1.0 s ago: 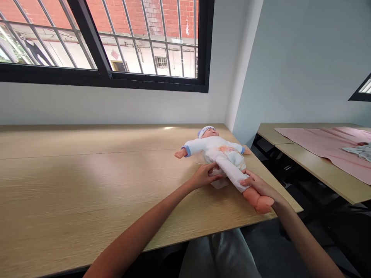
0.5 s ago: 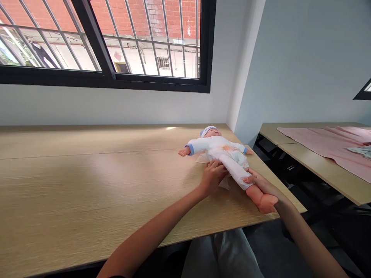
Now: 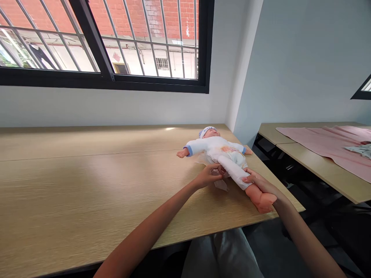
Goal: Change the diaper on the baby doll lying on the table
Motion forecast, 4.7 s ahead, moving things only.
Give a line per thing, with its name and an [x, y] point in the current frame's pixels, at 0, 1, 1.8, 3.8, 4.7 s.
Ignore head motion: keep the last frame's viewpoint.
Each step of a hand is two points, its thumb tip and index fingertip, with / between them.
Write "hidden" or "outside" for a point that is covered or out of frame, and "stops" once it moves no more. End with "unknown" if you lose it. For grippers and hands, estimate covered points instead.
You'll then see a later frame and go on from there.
white disposable diaper: [229, 160] [226, 159] [222, 161] [221, 163] [219, 163]
left hand: [229, 177]/[220, 178] [209, 145]/[209, 149] [222, 154]/[220, 150] [213, 158]/[209, 154] [213, 158]/[209, 155]
right hand: [242, 178]/[237, 172] [224, 199]/[225, 182] [215, 172]/[221, 179] unknown

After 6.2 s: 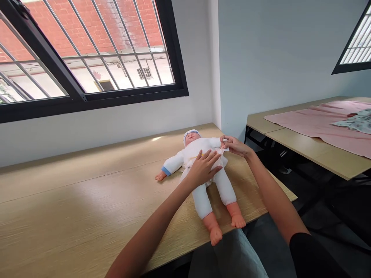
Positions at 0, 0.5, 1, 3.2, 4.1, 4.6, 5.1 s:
left hand: [220, 165]/[220, 156] [223, 166]/[220, 158] [228, 164]/[225, 158] [166, 207]/[184, 203] [198, 157]/[196, 160] [195, 157]/[194, 160] [201, 162]/[211, 156]
right hand: [222, 147]/[222, 142] [222, 146]/[225, 143] [220, 147]/[222, 144] [227, 143]/[227, 147] [212, 150]/[212, 148] [214, 149]/[214, 147] [215, 148]/[215, 145]

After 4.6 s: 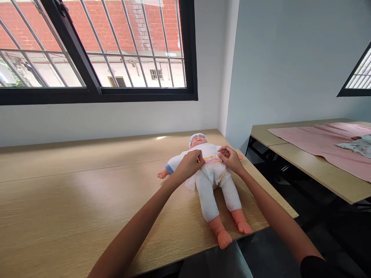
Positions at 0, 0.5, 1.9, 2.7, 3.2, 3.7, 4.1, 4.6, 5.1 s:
left hand: [200, 160]/[199, 163] [205, 166]/[214, 161] [228, 169]/[228, 164] [223, 178]/[221, 167] [203, 159]/[202, 159] unknown
right hand: [218, 155]/[219, 152] [219, 154]/[220, 150] [227, 147]/[230, 146] [213, 157]/[213, 157] [234, 142]/[231, 149] [213, 157]/[212, 150] [220, 152]/[219, 151] [217, 162]/[215, 159] [215, 163]/[215, 163]

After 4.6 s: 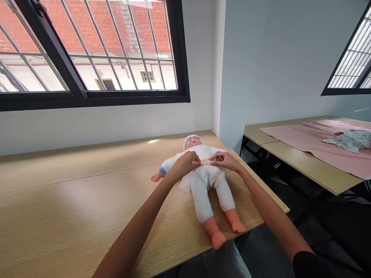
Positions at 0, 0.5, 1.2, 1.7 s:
left hand: [200, 163]/[200, 164] [200, 166]/[200, 166] [182, 161]/[176, 171] [165, 178]/[163, 174]
right hand: [211, 164]/[209, 161] [209, 165]/[209, 165] [218, 155]/[218, 160] [228, 160]/[229, 157]

